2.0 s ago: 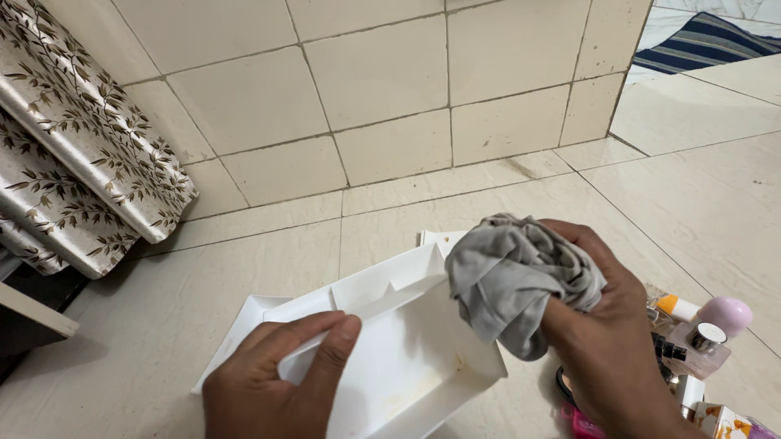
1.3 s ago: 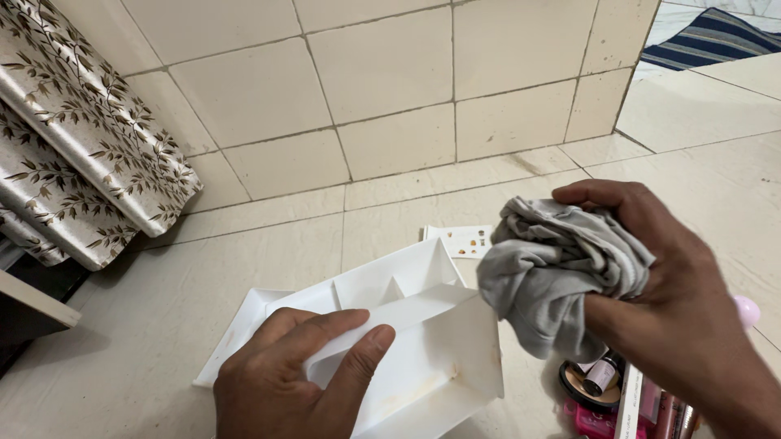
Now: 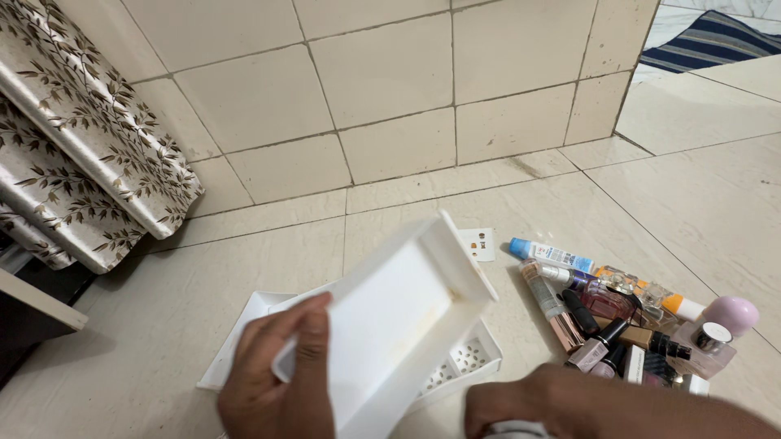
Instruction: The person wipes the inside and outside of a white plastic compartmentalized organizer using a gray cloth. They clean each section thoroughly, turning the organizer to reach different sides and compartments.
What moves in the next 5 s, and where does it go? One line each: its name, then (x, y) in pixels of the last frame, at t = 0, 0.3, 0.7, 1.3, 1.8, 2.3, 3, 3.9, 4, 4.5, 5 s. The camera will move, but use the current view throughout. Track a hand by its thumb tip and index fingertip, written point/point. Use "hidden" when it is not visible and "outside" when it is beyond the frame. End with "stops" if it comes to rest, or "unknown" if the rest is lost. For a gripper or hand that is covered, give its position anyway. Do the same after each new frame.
white plastic drawer: (384, 323) (376, 321) (419, 322) (407, 348) (397, 368) (362, 352) (396, 368) (357, 348) (396, 366) (327, 354) (361, 359)
gray cloth: (515, 430) (528, 391) (507, 319) (483, 336) (421, 374) (383, 379) (417, 362) (388, 385) (415, 363) (528, 364) (531, 319)
left hand: (317, 314)/(325, 311) (309, 299)/(312, 297) (388, 337)/(362, 297) unknown
right hand: outside (546, 415)/(510, 364) (497, 330)/(497, 278) (473, 341)/(481, 290) (411, 385)/(396, 306) (399, 395)/(386, 346) (443, 385)/(429, 303) (408, 413)/(401, 338) (451, 387)/(428, 300) (557, 371)/(516, 310) (529, 315)/(515, 250)

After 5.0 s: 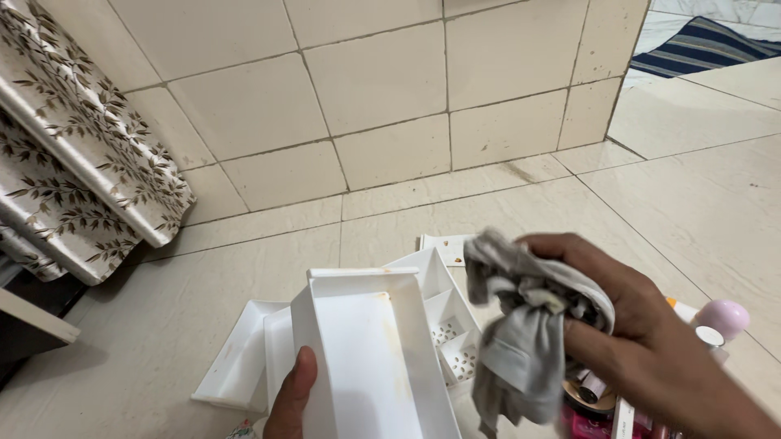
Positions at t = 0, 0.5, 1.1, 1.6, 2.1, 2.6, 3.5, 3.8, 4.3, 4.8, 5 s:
white plastic drawer: (366, 366) (394, 374) (408, 378) (357, 355) (312, 349) (393, 369) (418, 378) (418, 381) (400, 383) (393, 383) (376, 387)
gray cloth: (535, 327) (420, 358) (430, 366) (396, 416) (484, 388) (513, 351) (536, 315) (545, 334) (422, 383) (539, 307) (416, 427)
left hand: (320, 324)/(364, 298) (341, 339)/(362, 318) (374, 344)/(401, 330) (269, 328)/(307, 309) (223, 327)/(294, 298) (312, 334)/(359, 317) (393, 361)/(401, 332) (373, 354)/(382, 316) (381, 334)/(399, 325) (364, 320)/(384, 322) (351, 319)/(398, 317)
right hand: (533, 322)/(518, 258) (397, 399)/(378, 370) (431, 415)/(435, 319) outside/(394, 430) (501, 376)/(473, 347) (535, 304)/(514, 273) (540, 305)/(528, 265) (511, 349)/(500, 318) (448, 400)/(429, 352) (533, 290)/(534, 225) outside/(388, 395)

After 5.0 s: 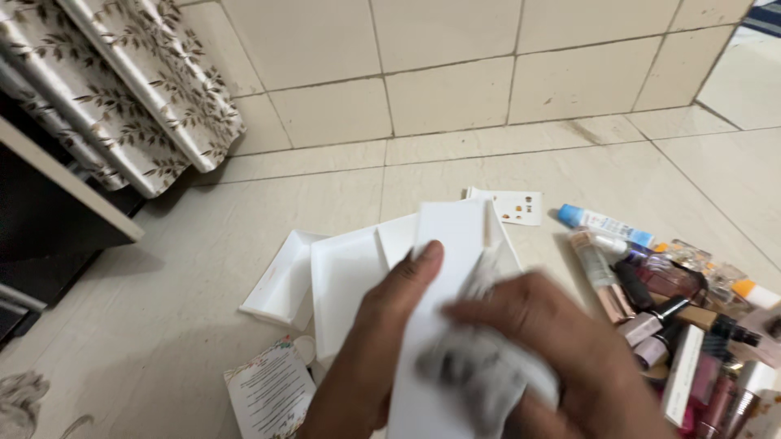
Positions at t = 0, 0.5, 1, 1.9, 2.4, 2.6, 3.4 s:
white plastic drawer: (442, 317) (487, 346) (503, 348) (449, 313) (426, 292) (494, 345) (531, 324)
gray cloth: (486, 360) (542, 333) (566, 318) (482, 387) (457, 406) (572, 294) (570, 291)
left hand: (428, 243)/(466, 255) (483, 281)/(494, 272) (496, 284)/(491, 270) (422, 258)/(459, 271) (407, 231)/(448, 249) (492, 269)/(508, 253) (527, 292)/(488, 240)
right hand: (510, 387)/(459, 324) (566, 351)/(519, 287) (565, 331)/(531, 276) (475, 396)/(459, 351) (495, 416)/(444, 363) (569, 276)/(547, 244) (568, 293)/(570, 250)

